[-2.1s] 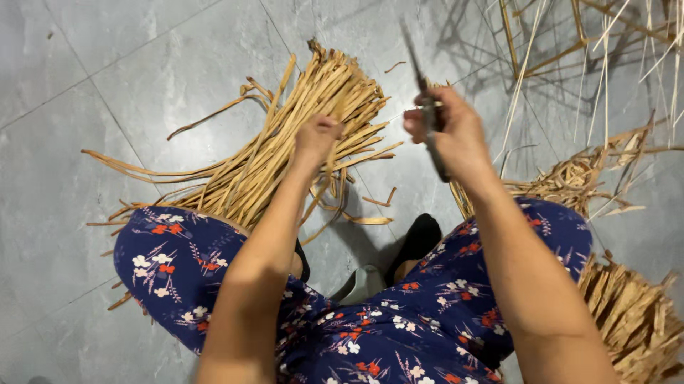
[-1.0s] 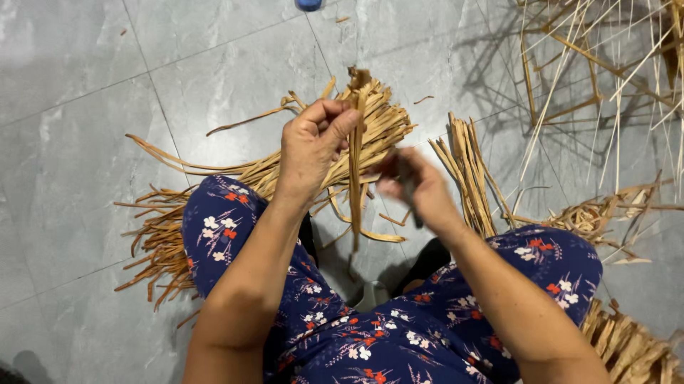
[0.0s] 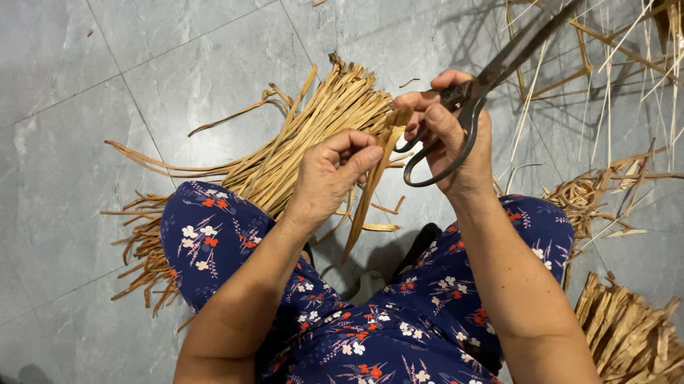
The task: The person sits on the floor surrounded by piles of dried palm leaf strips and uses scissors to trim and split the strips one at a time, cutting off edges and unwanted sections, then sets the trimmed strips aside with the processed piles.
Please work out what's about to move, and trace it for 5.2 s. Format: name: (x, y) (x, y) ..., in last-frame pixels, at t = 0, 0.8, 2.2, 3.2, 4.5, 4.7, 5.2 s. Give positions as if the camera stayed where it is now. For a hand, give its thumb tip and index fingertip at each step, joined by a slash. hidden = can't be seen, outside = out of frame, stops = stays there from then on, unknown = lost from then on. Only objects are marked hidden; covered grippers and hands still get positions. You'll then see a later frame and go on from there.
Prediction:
large dark metal scissors: (476, 91) (432, 115) (406, 132) (428, 125) (367, 146) (366, 146) (373, 142)
dried palm leaf strip: (371, 183) (343, 182) (315, 187) (354, 205) (361, 194) stops
left hand: (377, 153)/(380, 151) (355, 135)/(361, 127) (331, 135)/(334, 126) (365, 159)/(365, 147) (337, 137)/(335, 123) stops
right hand: (432, 111)/(439, 84) (398, 152)/(410, 93) (383, 162)/(387, 134) (380, 157)/(395, 117) (345, 186)/(368, 133) (341, 188)/(362, 140) (348, 169)/(360, 148)

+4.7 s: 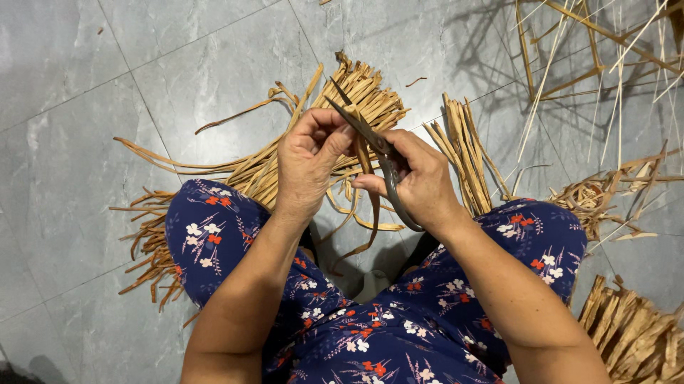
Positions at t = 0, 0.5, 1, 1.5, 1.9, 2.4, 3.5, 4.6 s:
large dark metal scissors: (378, 145) (384, 141) (485, 101) (391, 219) (430, 182) (442, 115) (455, 132) (466, 181)
dried palm leaf strip: (373, 192) (373, 191) (387, 124) (277, 109) (285, 105) (333, 145) (435, 219) hidden
left hand: (348, 130)/(347, 121) (350, 130)/(347, 121) (362, 138)/(374, 149) (261, 82)/(269, 65) (291, 108)/(300, 91) (328, 162)/(342, 153) (433, 237)/(451, 226) (300, 135)/(294, 127)
right hand: (352, 186)/(374, 138) (359, 167)/(371, 147) (418, 127)/(434, 99) (387, 259)/(374, 240) (404, 198)/(397, 167) (421, 149)/(420, 112) (429, 153)/(434, 137) (479, 206)/(478, 175)

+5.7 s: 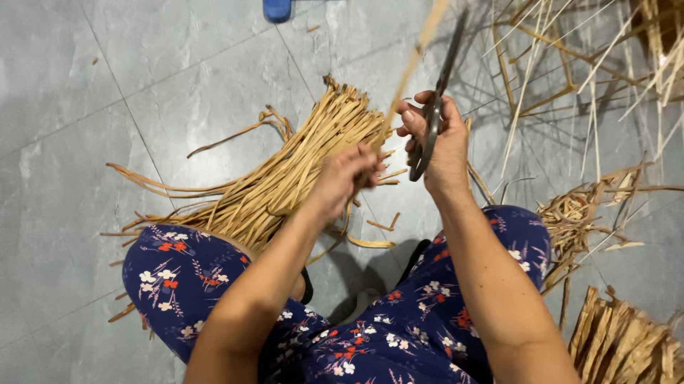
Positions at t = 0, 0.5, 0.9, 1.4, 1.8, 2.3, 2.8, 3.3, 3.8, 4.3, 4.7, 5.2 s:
large dark metal scissors: (436, 105) (371, 174) (372, 180) (375, 160) (378, 156) (393, 153) (419, 175) (386, 260) (385, 185) (377, 164) (371, 136) (426, 142)
dried palm strip with leafy tip: (379, 139) (348, 175) (344, 168) (348, 189) (352, 195) (356, 192) (331, 170) (271, 186) (290, 180) (307, 184) (303, 185) (402, 132)
left hand: (372, 155)/(375, 158) (330, 137)/(330, 104) (332, 140)/(337, 123) (345, 152)/(348, 140) (351, 154)/(352, 147) (341, 145)/(346, 143) (283, 103)/(302, 96) (175, 62)/(187, 46) (285, 114)/(302, 110) (317, 131)/(327, 124) (308, 137)/(314, 124) (418, 271)/(440, 257)
right hand: (406, 114)/(418, 99) (346, 197)/(357, 169) (347, 193)/(359, 165) (349, 195)/(375, 147) (352, 192)/(380, 146) (365, 172)/(377, 147) (388, 220)/(382, 192) (382, 279)/(375, 266) (372, 217)/(380, 174) (350, 177)/(360, 162) (355, 151)/(362, 159) (403, 174)/(408, 151)

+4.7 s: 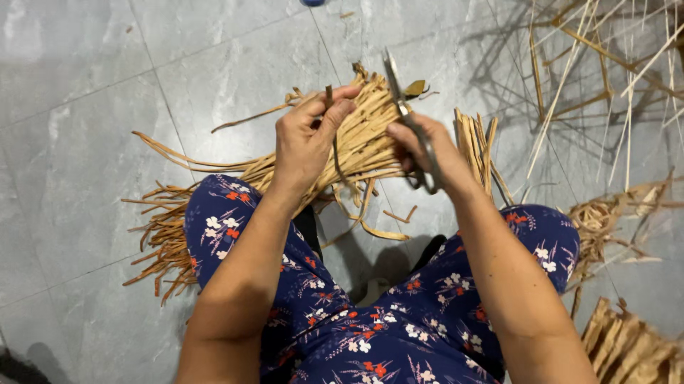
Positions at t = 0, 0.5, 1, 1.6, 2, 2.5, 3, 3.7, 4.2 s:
large dark metal scissors: (405, 115) (461, 125) (493, 199) (500, 184) (475, 160) (439, 131) (489, 93) (482, 97) (443, 136)
dried palm strip with leafy tip: (336, 155) (438, 113) (481, 188) hidden hidden hidden hidden hidden hidden
dried palm leaf strip: hidden hidden hidden hidden hidden hidden (367, 89) (397, 165) (368, 142)
left hand: (347, 105)/(354, 94) (444, 253)/(470, 238) (404, 239)/(410, 229) (340, 128)/(337, 120) (328, 142)/(328, 133) (330, 136)/(325, 133) (372, 86)/(376, 89) (416, 147)/(405, 120) (376, 128)/(377, 112)
right hand: (387, 129)/(392, 139) (433, 156)/(441, 134) (494, 208)/(495, 198) (509, 207)/(511, 183) (479, 179)/(487, 153) (451, 156)/(453, 126) (463, 109)/(480, 90) (429, 123)/(451, 95) (421, 172)/(431, 126)

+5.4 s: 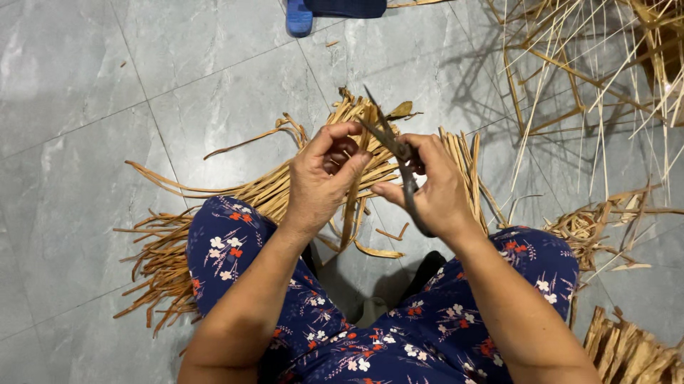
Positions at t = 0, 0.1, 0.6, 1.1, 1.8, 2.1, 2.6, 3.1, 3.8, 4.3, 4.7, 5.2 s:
large dark metal scissors: (400, 151) (397, 153) (395, 150) (395, 157) (395, 151) (407, 143) (522, 122) (399, 215) (458, 144) (470, 124) (442, 136) (466, 150)
dried palm leaf strip: (352, 197) (360, 197) (377, 202) (381, 203) (372, 201) (377, 194) (413, 148) (259, 120) (300, 90) (350, 130) (313, 112) (475, 263)
left hand: (367, 156)/(359, 132) (372, 159)/(364, 133) (374, 155)/(370, 137) (374, 154)/(371, 138) (375, 155)/(371, 141) (377, 156)/(373, 143) (381, 150)/(410, 160) (185, 47)/(201, 30) (301, 92)/(325, 95) (342, 141)/(354, 145) (318, 119)/(335, 117) (467, 266)/(491, 253)
right hand: (375, 189)/(402, 144) (370, 186)/(400, 141) (365, 181)/(398, 140) (364, 186)/(392, 150) (366, 186)/(394, 145) (380, 178)/(392, 148) (450, 149)/(467, 123) (376, 236)/(374, 216) (437, 173)/(445, 138) (443, 155)/(451, 126) (426, 144)/(423, 147) (440, 176)/(439, 159)

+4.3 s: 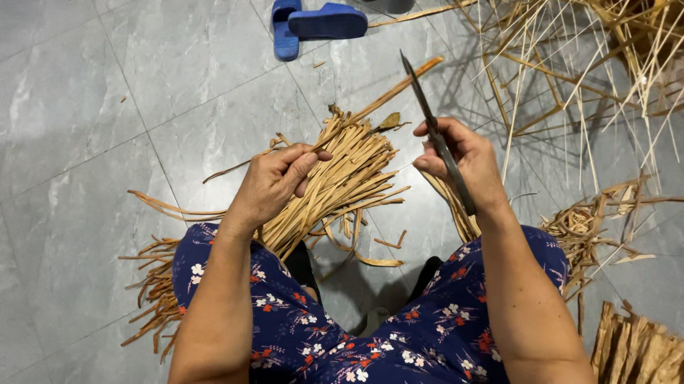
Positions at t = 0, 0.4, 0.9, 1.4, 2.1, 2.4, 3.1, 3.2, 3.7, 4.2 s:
large dark metal scissors: (435, 130) (413, 143) (436, 155) (498, 220) (499, 193) (456, 187) (427, 142) (429, 135) (474, 122) (418, 153)
dried palm leaf strip: (321, 145) (284, 130) (452, 265) (485, 225) hidden hidden hidden hidden hidden hidden
dried palm leaf strip: hidden hidden hidden hidden hidden hidden (323, 155) (317, 152) (393, 190) (359, 222)
left hand: (314, 156)/(327, 159) (289, 137)/(307, 133) (445, 269)/(464, 254) (399, 283)/(415, 272) (322, 185)/(318, 179) (318, 182)/(310, 172) (326, 157)/(318, 158) (323, 148)/(316, 147) (372, 214)/(372, 209) (379, 178)/(376, 167)
right hand: (412, 161)/(419, 133) (398, 152)/(398, 155) (413, 182)/(412, 166) (502, 227)/(501, 218) (489, 214)/(498, 190) (447, 204)/(455, 182) (419, 166)/(426, 147) (419, 160)/(428, 141) (435, 135)/(449, 118) (384, 183)/(393, 148)

